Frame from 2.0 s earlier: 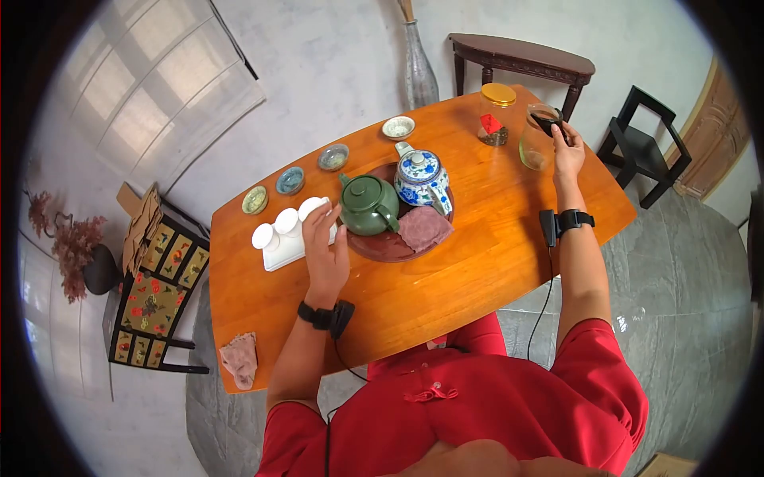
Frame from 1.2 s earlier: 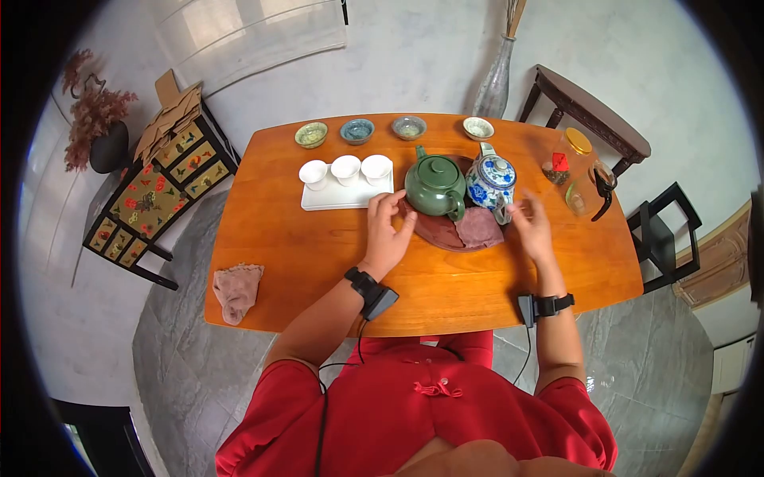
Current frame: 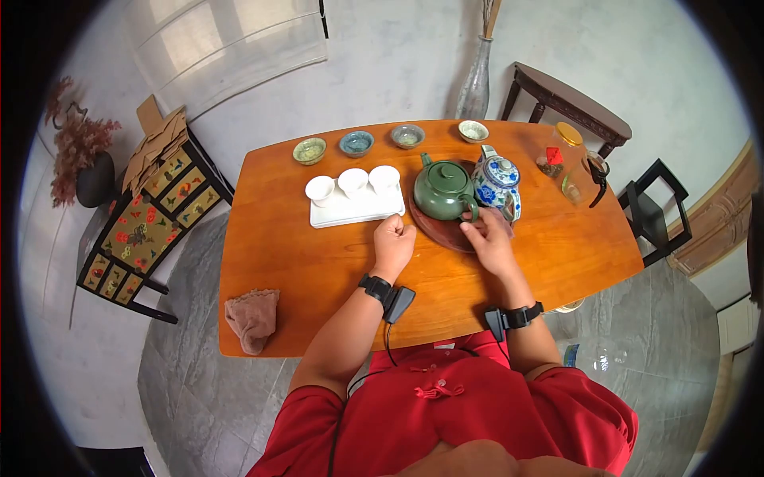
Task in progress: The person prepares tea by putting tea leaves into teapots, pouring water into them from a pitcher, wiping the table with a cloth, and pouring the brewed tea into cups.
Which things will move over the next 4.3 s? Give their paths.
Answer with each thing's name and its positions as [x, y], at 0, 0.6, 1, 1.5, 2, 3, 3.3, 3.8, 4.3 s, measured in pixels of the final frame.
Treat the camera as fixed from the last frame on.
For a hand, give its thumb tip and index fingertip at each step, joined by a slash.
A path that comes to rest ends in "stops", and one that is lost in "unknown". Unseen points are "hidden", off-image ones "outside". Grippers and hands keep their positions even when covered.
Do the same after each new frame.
left hand: [408, 226]/[397, 236] [407, 226]/[396, 236] [435, 229]/[420, 222] [423, 224]/[423, 225] [431, 227]/[427, 231] [438, 236]/[424, 246] [435, 237]/[424, 247] [433, 234]/[423, 245] [429, 236]/[413, 246]
right hand: [465, 224]/[472, 207] [465, 221]/[467, 214] [471, 219]/[477, 211] [478, 225]/[480, 220] [481, 225]/[484, 219] [403, 347]/[392, 353] [415, 354]/[390, 360] [410, 344]/[384, 348] [408, 342]/[384, 346]

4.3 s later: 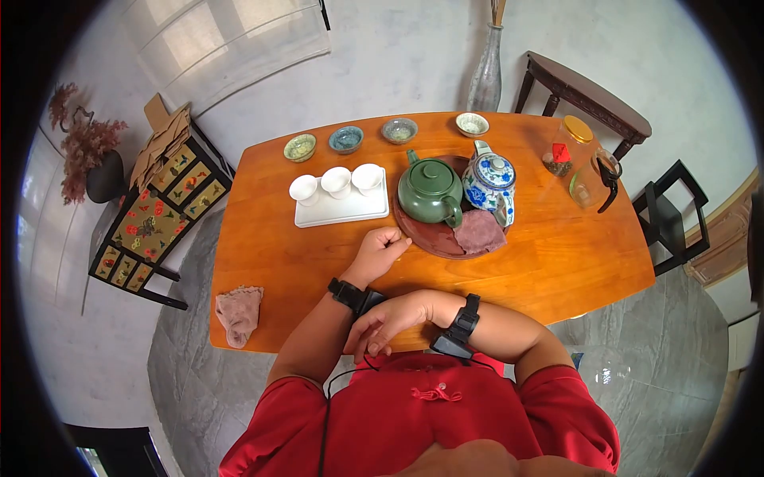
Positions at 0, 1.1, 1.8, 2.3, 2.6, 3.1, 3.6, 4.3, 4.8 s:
light pink wiping cloth: [239, 314] [239, 314] [239, 314] [241, 311] [257, 269] [261, 174] [263, 158] [267, 232] [382, 260]
left hand: [409, 240]/[391, 250] [402, 247]/[388, 249] [355, 239]/[356, 248] [260, 323]/[235, 304] [264, 287]/[257, 261] [266, 178]/[262, 166] [268, 159]/[263, 150] [273, 246]/[268, 225] [382, 290]/[388, 256]
right hand: [371, 353]/[350, 353] [369, 352]/[346, 349] [374, 352]/[348, 350] [372, 352]/[349, 349] [371, 351]/[347, 349] [371, 344]/[347, 343] [365, 329]/[345, 329] [374, 308]/[365, 320] [381, 329]/[386, 342]

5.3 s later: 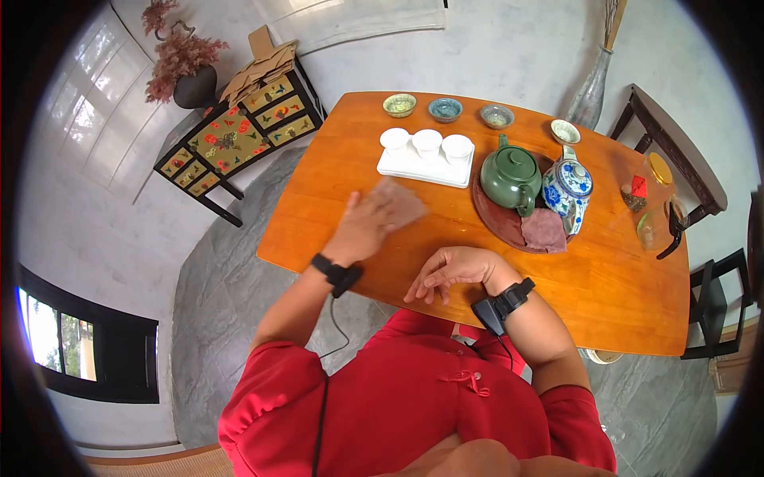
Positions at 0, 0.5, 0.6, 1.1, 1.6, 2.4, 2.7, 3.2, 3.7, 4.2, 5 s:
light pink wiping cloth: [393, 206] [410, 247] [441, 260] [464, 277] [579, 303] [592, 166] [596, 188] [647, 308] [673, 290] [664, 271] [608, 261]
left hand: [387, 227]/[394, 201] [406, 278]/[412, 246] [427, 291]/[436, 262] [378, 265]/[385, 262] [383, 266]/[389, 262] stops
right hand: [426, 282]/[418, 294] [435, 273]/[437, 288] [439, 260]/[438, 278] [431, 320]/[431, 297] [584, 323]/[592, 304] [581, 168]/[595, 158] [586, 189]/[600, 174] [650, 307]/[662, 295] [679, 282]/[687, 284] [666, 257]/[676, 252] [604, 252]/[619, 235]

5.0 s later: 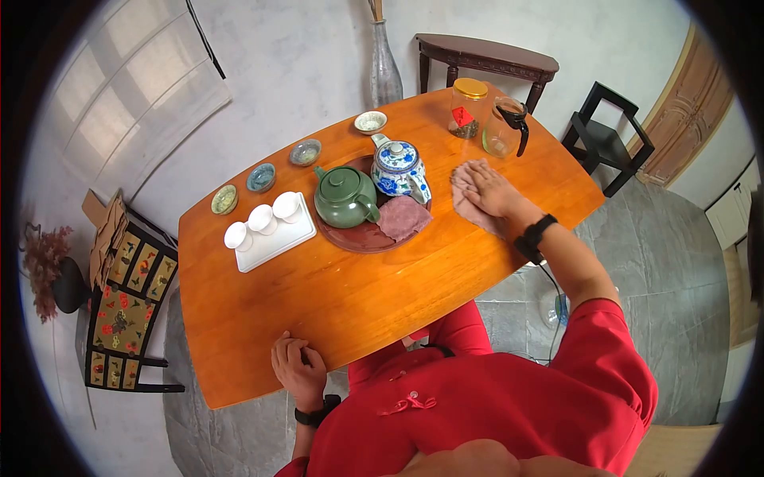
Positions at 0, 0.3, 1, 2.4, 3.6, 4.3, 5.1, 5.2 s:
light pink wiping cloth: [475, 196] [448, 199] [505, 247] [588, 190] [575, 207] [527, 252] [436, 321] [447, 286]
right hand: [468, 191]/[470, 167] [436, 194]/[434, 169] [509, 257]/[507, 234] [597, 181]/[599, 185] [582, 200]/[594, 205] [530, 246]/[557, 237] [443, 343]/[431, 333] [453, 318]/[438, 296]

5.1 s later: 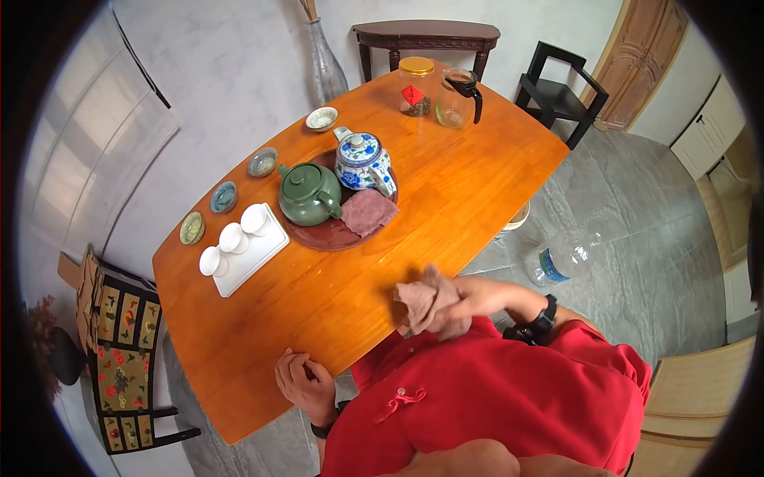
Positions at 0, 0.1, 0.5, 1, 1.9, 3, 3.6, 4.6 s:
light pink wiping cloth: [429, 303] [433, 266] [387, 276] [459, 161] [549, 135] [550, 139] [542, 138] [452, 153]
right hand: [441, 323]/[426, 316] [446, 296]/[425, 277] [413, 299]/[396, 279] [471, 177]/[463, 160] [547, 139]/[552, 132] [548, 146]/[556, 139] [540, 147]/[547, 136] [454, 176]/[451, 153]

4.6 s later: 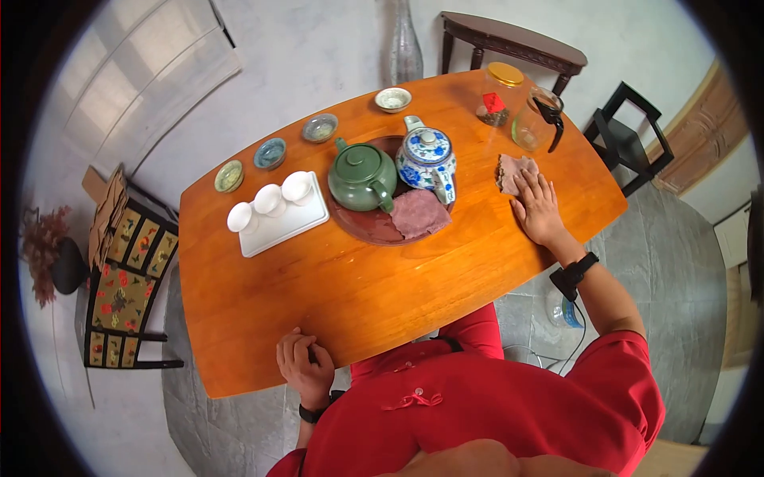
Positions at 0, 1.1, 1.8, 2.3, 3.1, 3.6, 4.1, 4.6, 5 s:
light pink wiping cloth: [517, 175] [482, 143] [464, 144] [464, 144] [464, 144] [464, 144] [464, 144] [464, 144] hidden
blue and white porcelain teapot: [426, 159] [426, 159] [418, 158] [419, 163] [418, 98] [423, 105] [418, 103] [359, 102] [345, 116]
left hand: [306, 346]/[309, 341] [478, 357]/[476, 352] [485, 354]/[484, 348] stops
right hand: [515, 201]/[519, 177] [456, 155]/[463, 135] [438, 180]/[435, 184] [453, 150]/[458, 173] [442, 82]/[457, 106] [427, 89]/[445, 102] [425, 84]/[439, 100] [374, 85]/[392, 103] [347, 103]/[366, 111]

